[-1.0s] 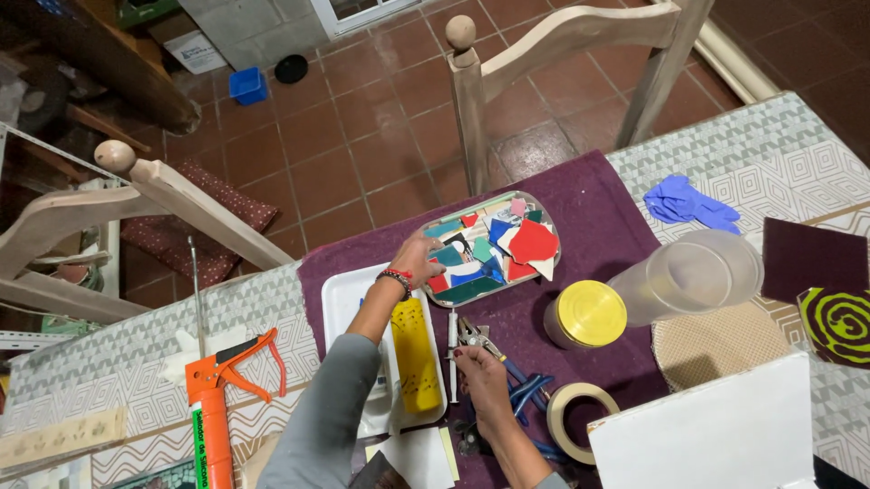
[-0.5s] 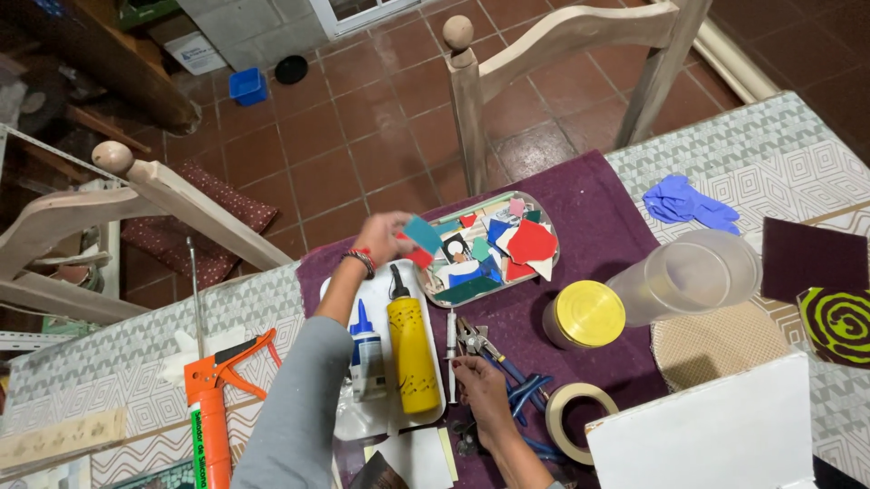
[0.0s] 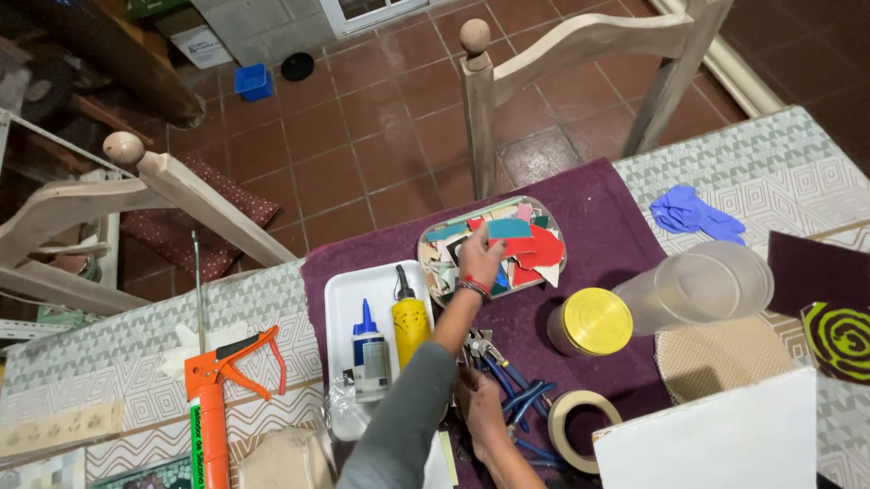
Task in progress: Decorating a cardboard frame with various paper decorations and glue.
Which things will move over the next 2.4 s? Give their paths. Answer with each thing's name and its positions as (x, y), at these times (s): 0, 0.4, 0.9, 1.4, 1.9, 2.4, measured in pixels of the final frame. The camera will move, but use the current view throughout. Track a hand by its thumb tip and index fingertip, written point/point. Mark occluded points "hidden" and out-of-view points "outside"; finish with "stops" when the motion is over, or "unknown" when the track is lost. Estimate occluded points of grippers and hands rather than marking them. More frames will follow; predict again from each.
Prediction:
left hand: (501, 245)/(481, 222) (488, 235)/(480, 245) (432, 248)/(431, 253) (457, 354)/(460, 344) (454, 256)/(451, 256) (454, 253)/(450, 256)
right hand: (454, 382)/(445, 374) (447, 383)/(438, 376) (449, 382)/(441, 377) (480, 342)/(451, 341) (459, 369)/(444, 365) (460, 369)/(446, 363)

